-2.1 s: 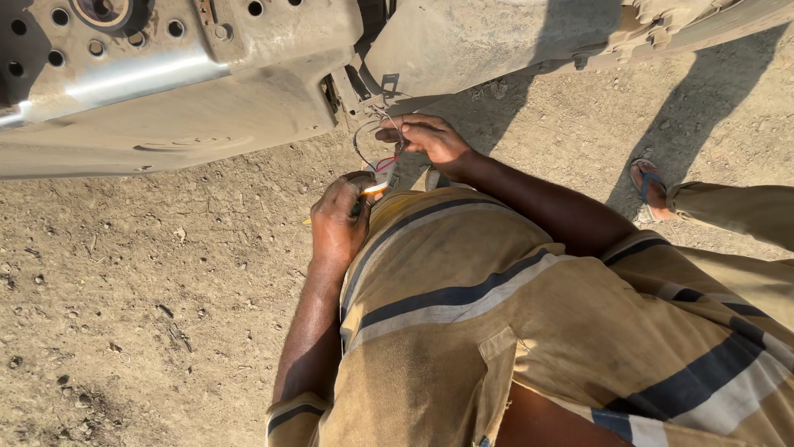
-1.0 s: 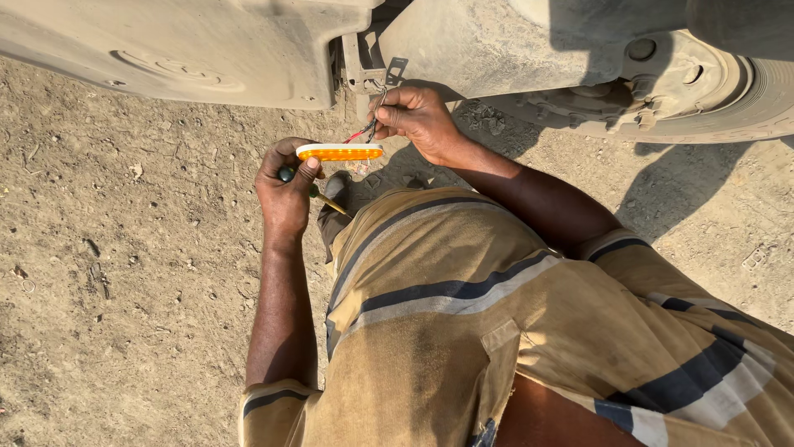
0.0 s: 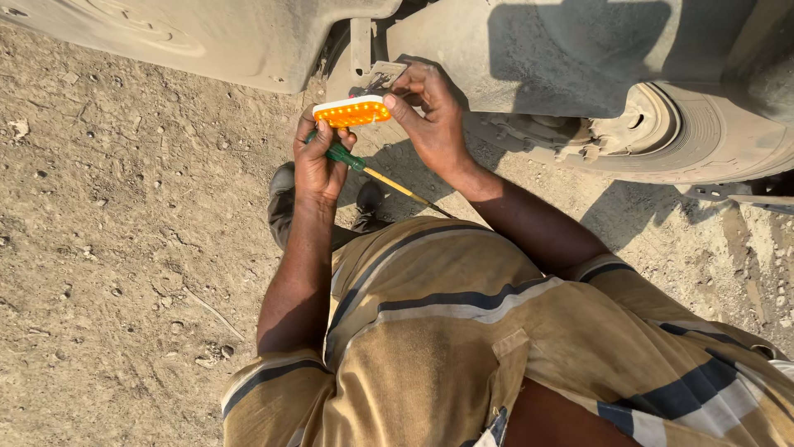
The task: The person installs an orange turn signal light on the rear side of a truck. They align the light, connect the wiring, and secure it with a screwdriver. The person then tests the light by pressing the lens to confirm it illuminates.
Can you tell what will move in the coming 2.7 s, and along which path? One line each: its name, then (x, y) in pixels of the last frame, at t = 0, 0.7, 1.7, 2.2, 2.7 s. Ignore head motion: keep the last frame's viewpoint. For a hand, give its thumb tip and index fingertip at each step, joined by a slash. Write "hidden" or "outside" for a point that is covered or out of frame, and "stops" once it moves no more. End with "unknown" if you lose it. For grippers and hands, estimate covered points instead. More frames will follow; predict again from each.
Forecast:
orange turn signal light with white base: (352, 112) (361, 124) (367, 126) (370, 116) (371, 114)
long yellow screwdriver with green handle: (378, 176) (388, 178) (394, 180) (402, 172) (403, 168)
left hand: (322, 122)/(323, 108) (335, 124)/(340, 104) (344, 124)/(348, 105) (355, 118)/(355, 97) (357, 117)/(353, 93)
right hand: (388, 98)/(394, 78) (369, 76)/(355, 58) (389, 90)/(382, 70) (400, 73)/(399, 56) (397, 91)/(403, 75)

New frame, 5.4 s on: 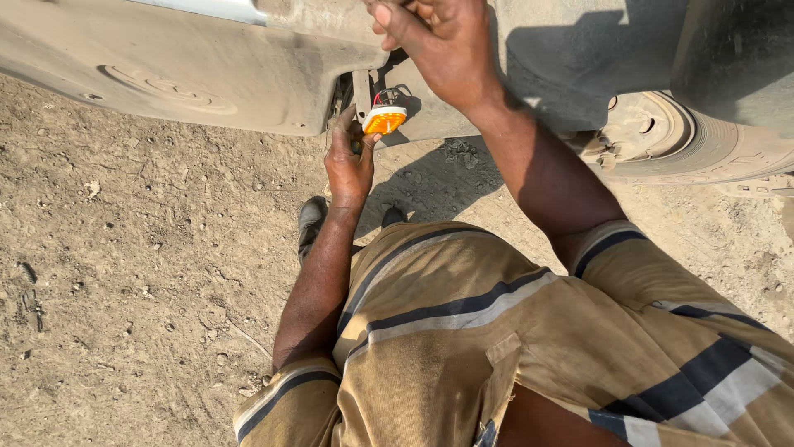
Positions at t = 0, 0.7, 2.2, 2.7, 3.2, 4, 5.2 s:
orange turn signal light with white base: (385, 119) (400, 120) (405, 119) (411, 122) (407, 120) (409, 117) (418, 119)
long yellow screwdriver with green handle: (356, 143) (362, 133) (360, 113) (362, 109) (359, 107) (357, 106) (364, 100)
left hand: (375, 135)/(351, 107) (382, 126)/(370, 113) (383, 114)/(372, 97) (388, 116)/(378, 88) (386, 112)/(378, 86) (385, 111)/(377, 86) (393, 105)/(378, 75)
right hand: (392, 17)/(394, 13) (411, 114)/(402, 119) (410, 83)/(406, 84) (417, 84)/(404, 89) (412, 89)/(403, 91) (410, 84)/(396, 87) (417, 99)/(399, 96)

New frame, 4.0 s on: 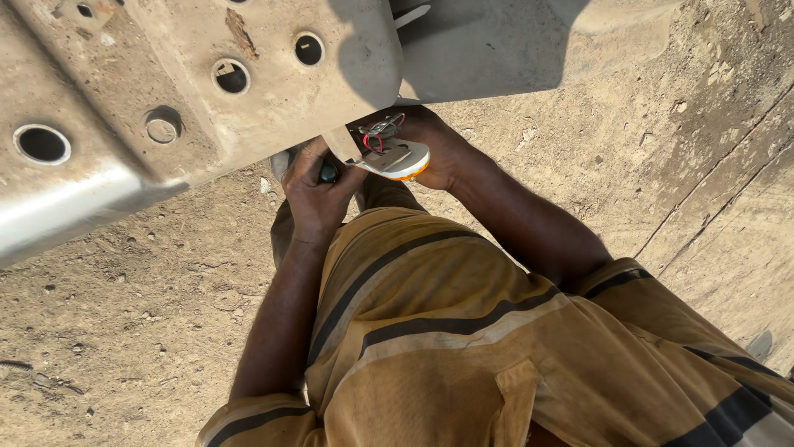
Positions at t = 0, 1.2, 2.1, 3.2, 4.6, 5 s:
orange turn signal light with white base: (397, 161) (407, 154) (405, 151) (406, 149) (375, 132) (332, 169)
long yellow screwdriver with green handle: (328, 173) (335, 168) (335, 168) (334, 168) (323, 167) (341, 260)
left hand: (364, 161)/(341, 134) (373, 155)/(340, 129) (372, 156)/(347, 135) (370, 156)/(349, 136) (361, 149)/(342, 144) (335, 186)/(312, 177)
right hand: (385, 122)/(363, 117) (392, 113)/(367, 115) (392, 118)/(372, 108) (391, 114)/(370, 105) (378, 116)/(363, 101) (345, 197)/(332, 172)

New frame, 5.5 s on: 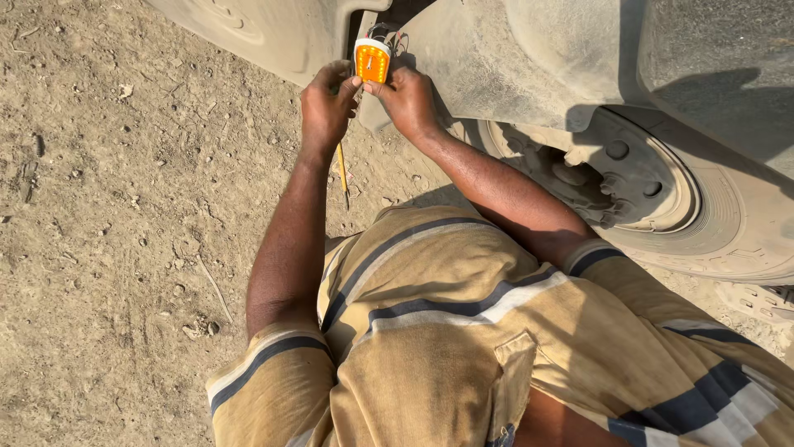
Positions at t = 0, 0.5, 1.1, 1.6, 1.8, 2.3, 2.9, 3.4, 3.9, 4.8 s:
orange turn signal light with white base: (371, 62) (383, 58) (385, 52) (385, 51) (386, 51) (385, 47) (389, 44) (385, 43) (385, 46) (395, 50)
long yellow screwdriver with green handle: (340, 151) (250, 179) (347, 178) (342, 173) (337, 181) (338, 177) (347, 169) (341, 169) (340, 168) (347, 163)
left hand: (359, 77)/(348, 63) (250, 259)/(247, 253) (336, 248)/(327, 237) (329, 239)/(327, 229) (313, 233)/(328, 236) (308, 226)/(322, 226) (326, 220)/(328, 215) (318, 217)/(319, 211) (321, 220)/(316, 212) (334, 222)/(320, 206)
right hand: (364, 84)/(382, 92) (374, 81)/(396, 90) (378, 74)/(395, 82) (381, 72)/(396, 79) (381, 72)/(396, 78) (380, 68)/(389, 67) (383, 72)/(399, 81) (380, 71)/(387, 71) (379, 72)/(388, 74) (384, 75)/(395, 82)

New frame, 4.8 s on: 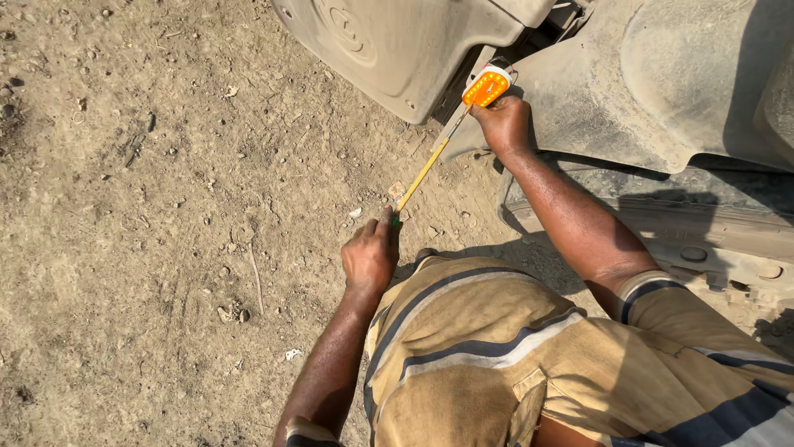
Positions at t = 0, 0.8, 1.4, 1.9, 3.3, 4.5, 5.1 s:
orange turn signal light with white base: (486, 87) (472, 87) (473, 87) (476, 85) (474, 82) stops
long yellow screwdriver with green handle: (422, 175) (409, 176) (412, 176) (416, 182) (414, 183) (404, 178) (395, 177)
left hand: (397, 227)/(387, 209) (385, 223)/(373, 209) (385, 222)/(371, 213) (364, 214)/(387, 222) (392, 226)/(393, 223) (386, 219)/(380, 213) (381, 222)/(368, 209)
right hand: (471, 106)/(479, 114) (458, 106)/(464, 108) (460, 105)/(463, 106) (461, 102)/(466, 101) (460, 96)/(461, 98) (454, 95)/(460, 92) (452, 97)/(456, 92)

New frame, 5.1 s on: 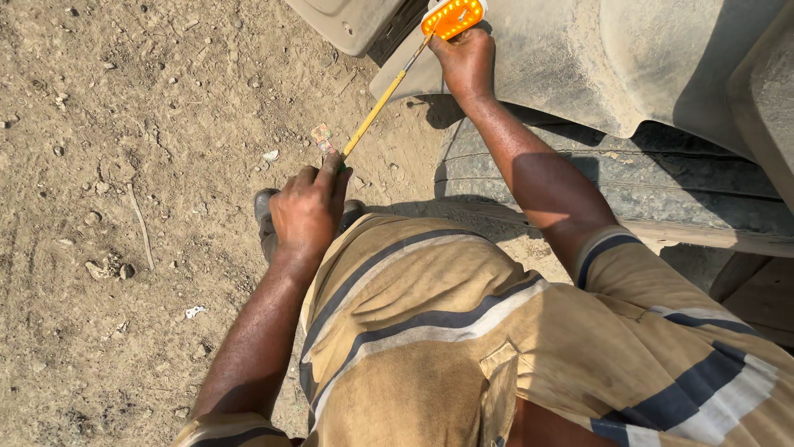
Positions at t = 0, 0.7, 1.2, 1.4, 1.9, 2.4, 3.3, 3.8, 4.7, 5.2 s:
orange turn signal light with white base: (453, 17) (447, 14) (446, 14) (444, 14) (442, 14) (439, 16) (439, 16) (438, 17) (435, 21) (436, 25)
long yellow screwdriver with green handle: (366, 124) (372, 131) (379, 127) (379, 130) (383, 125) (379, 133) (382, 144) (363, 127) (359, 129) (366, 135)
left hand: (348, 176)/(332, 160) (340, 201)/(327, 182) (349, 198)/(335, 182) (348, 196)/(336, 184) (344, 193)/(342, 186) (335, 191)/(345, 196) (346, 200)/(352, 198) (328, 194)/(316, 171) (320, 192)/(312, 177) (323, 202)/(316, 192)
right hand: (430, 37)/(435, 31) (442, 45)/(473, 9) (452, 21)/outside (450, 22)/outside (445, 27)/outside (450, 24)/outside stops

